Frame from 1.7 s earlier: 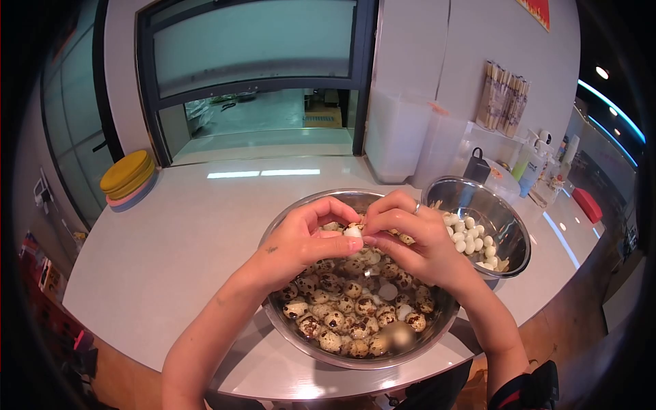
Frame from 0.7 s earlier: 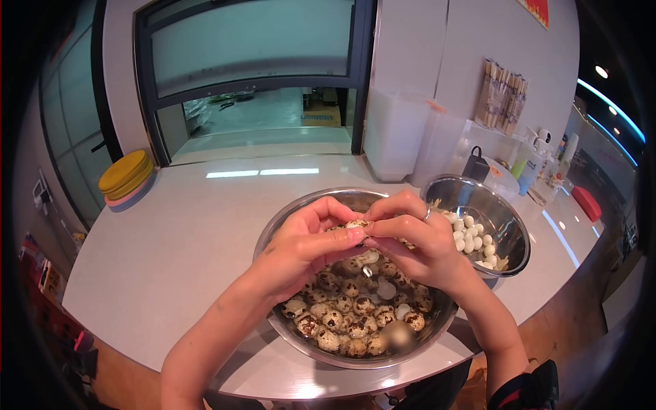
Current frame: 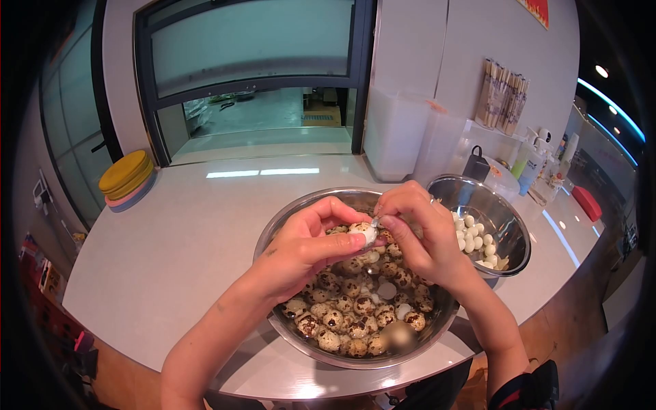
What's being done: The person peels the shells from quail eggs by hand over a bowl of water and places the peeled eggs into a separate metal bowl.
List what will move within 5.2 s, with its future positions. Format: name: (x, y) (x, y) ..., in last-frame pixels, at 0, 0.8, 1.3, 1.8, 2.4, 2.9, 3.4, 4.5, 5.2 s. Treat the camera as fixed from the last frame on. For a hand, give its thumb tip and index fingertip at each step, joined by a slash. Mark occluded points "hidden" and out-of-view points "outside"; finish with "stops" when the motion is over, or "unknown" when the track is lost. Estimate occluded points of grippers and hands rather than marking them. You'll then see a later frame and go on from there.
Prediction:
quail egg: (362, 234) (364, 235) (365, 230) (365, 236) (369, 238) (370, 244) (366, 239) (366, 237) (353, 227)
left hand: (362, 235)/(359, 222) (364, 235)/(360, 222) (365, 238)/(365, 217) (366, 239)/(362, 224) (366, 250)/(369, 221) (369, 251)/(369, 231) (366, 242)/(370, 220) (367, 248)/(367, 217) (359, 238)/(367, 207)
right hand: (382, 226)/(383, 216) (377, 228)/(379, 221) (382, 214)/(385, 205) (375, 235)/(378, 223) (387, 215)/(392, 208) (377, 230)/(384, 221) (377, 236)/(376, 219) (380, 221)/(387, 216) (393, 206)/(399, 202)

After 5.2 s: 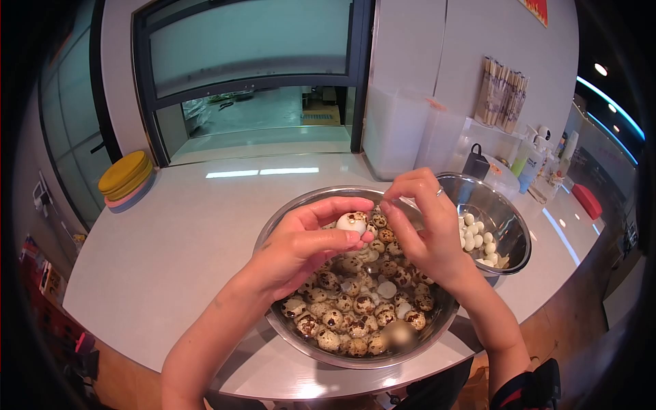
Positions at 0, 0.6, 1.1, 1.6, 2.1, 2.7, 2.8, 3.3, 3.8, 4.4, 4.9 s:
quail egg: (352, 225) (363, 236) (364, 239) (351, 238) hidden hidden hidden (452, 195) hidden hidden hidden
quail egg: hidden hidden hidden hidden hidden hidden hidden hidden hidden (363, 236) (357, 224)
left hand: (357, 237)/(366, 205) (371, 248)/(369, 221) (367, 241)/(371, 224) (356, 236)/(361, 231) (350, 254)/(342, 252) (344, 256)/(325, 257) (344, 253)/(324, 255) (460, 197)/(450, 189) (387, 248)/(378, 242) (365, 234)/(366, 250) (354, 220)/(358, 220)
right hand: (392, 204)/(398, 200) (375, 230)/(377, 224) (379, 229)/(385, 222) (397, 194)/(400, 194) (393, 264)/(384, 260) (386, 265)/(381, 257) (384, 267)/(379, 259) (384, 277)/(380, 267) (402, 290)/(395, 275) (374, 242)/(364, 225) (379, 225)/(382, 206)

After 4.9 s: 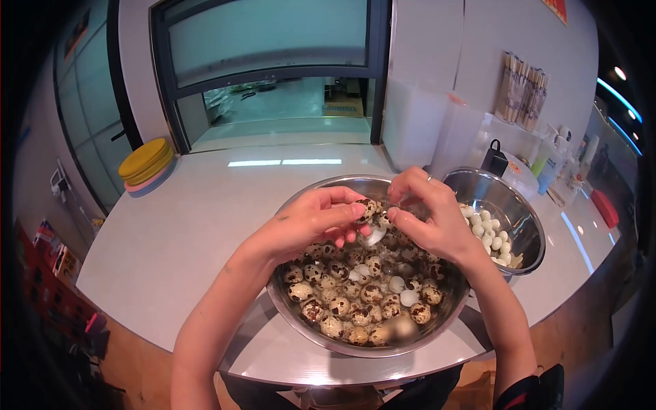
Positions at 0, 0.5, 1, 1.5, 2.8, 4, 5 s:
left hand: (363, 206)/(369, 207) (366, 205)/(372, 208) (366, 200)/(373, 201) (373, 221)/(368, 206) (366, 206)/(358, 188) (374, 224)/(374, 198) (373, 210)/(374, 195)
right hand: (390, 213)/(393, 194) (385, 223)/(382, 206) (388, 217)/(388, 205) (387, 226)/(385, 212) (383, 224)/(386, 214) (389, 212)/(394, 201) (385, 222)/(384, 197)

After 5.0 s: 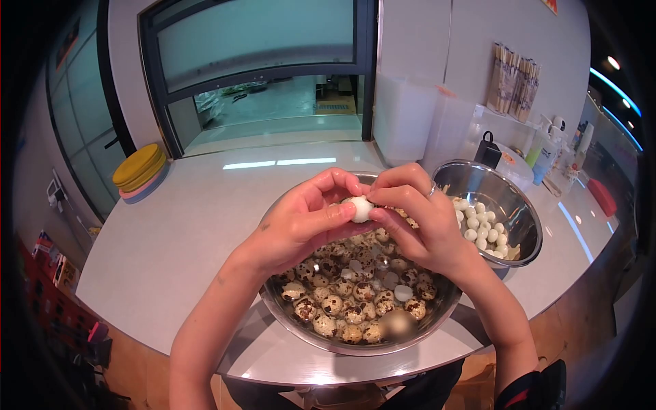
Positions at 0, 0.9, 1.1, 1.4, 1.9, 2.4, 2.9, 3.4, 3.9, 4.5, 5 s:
quail egg: (360, 209) (359, 211) (360, 211) (362, 213) (362, 212) (370, 223) (372, 223) (370, 221) (367, 223) (368, 228) (364, 214)
left hand: (357, 205)/(359, 190) (363, 213)/(369, 189) (367, 215)/(372, 192) (361, 216)/(368, 188) (364, 219)/(366, 186) (366, 225)/(367, 202) (368, 226)/(367, 205) (372, 231)/(375, 205) (370, 237)/(380, 217) (373, 241)/(378, 209) (362, 220)/(368, 195)
right hand: (373, 218)/(370, 192) (374, 221)/(379, 209) (374, 216)/(379, 205) (385, 199)/(392, 191) (376, 213)/(380, 202) (376, 214)/(379, 206) (378, 214)/(381, 206) (383, 201)/(393, 194) (378, 218)/(378, 210) (390, 192)/(398, 188) (368, 227)/(358, 196)

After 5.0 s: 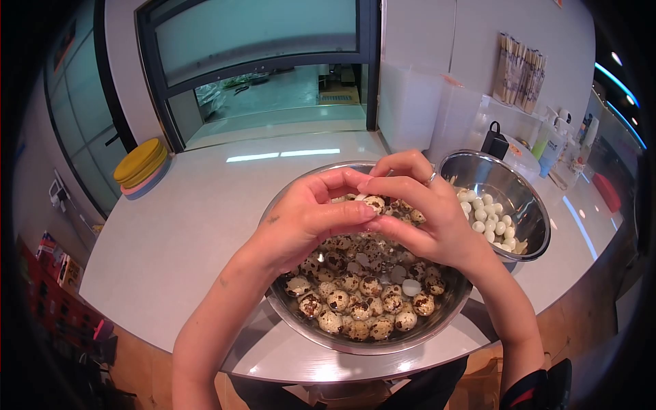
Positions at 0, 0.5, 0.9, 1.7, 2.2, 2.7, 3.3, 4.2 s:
quail egg: (372, 206) (376, 201) (362, 184) (361, 192) (360, 194) (381, 211) (400, 225) hidden
left hand: (369, 212)/(376, 185) (372, 204)/(383, 181) (351, 177)/(361, 161) (369, 196)/(372, 174) (352, 172)/(372, 181) (387, 252)/(390, 243) (413, 211)/(412, 222) (455, 178)/(450, 174)
right hand: (376, 219)/(366, 186) (402, 190)/(395, 178) (391, 199)/(387, 178) (384, 211)/(374, 188) (396, 225)/(395, 214) (419, 223)/(410, 211) (452, 182)/(453, 176) (479, 174)/(474, 166)

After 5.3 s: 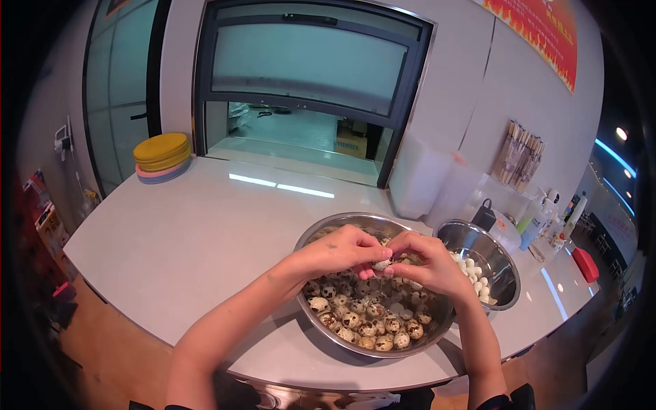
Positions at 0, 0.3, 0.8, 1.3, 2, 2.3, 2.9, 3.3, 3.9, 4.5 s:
quail egg: (381, 262) (386, 255) (389, 256) (388, 249) (393, 245) (391, 245) (395, 247) (400, 256) (395, 254) (394, 257)
left hand: (391, 254)/(386, 265) (390, 252)/(391, 260) (391, 259)/(394, 256) (386, 259)/(391, 241) (390, 251)/(396, 234) (389, 251)/(392, 235) (395, 253)/(398, 236) (395, 262)/(400, 245) (396, 254)/(398, 235) (400, 263)/(403, 240)
right hand: (388, 270)/(388, 254) (395, 264)/(397, 250) (401, 256)/(399, 250) (402, 252)/(401, 238) (402, 256)/(402, 242) (399, 255)/(404, 247) (404, 252)/(407, 242) (419, 241)/(425, 231) (404, 253)/(405, 243) (417, 242)/(419, 234)

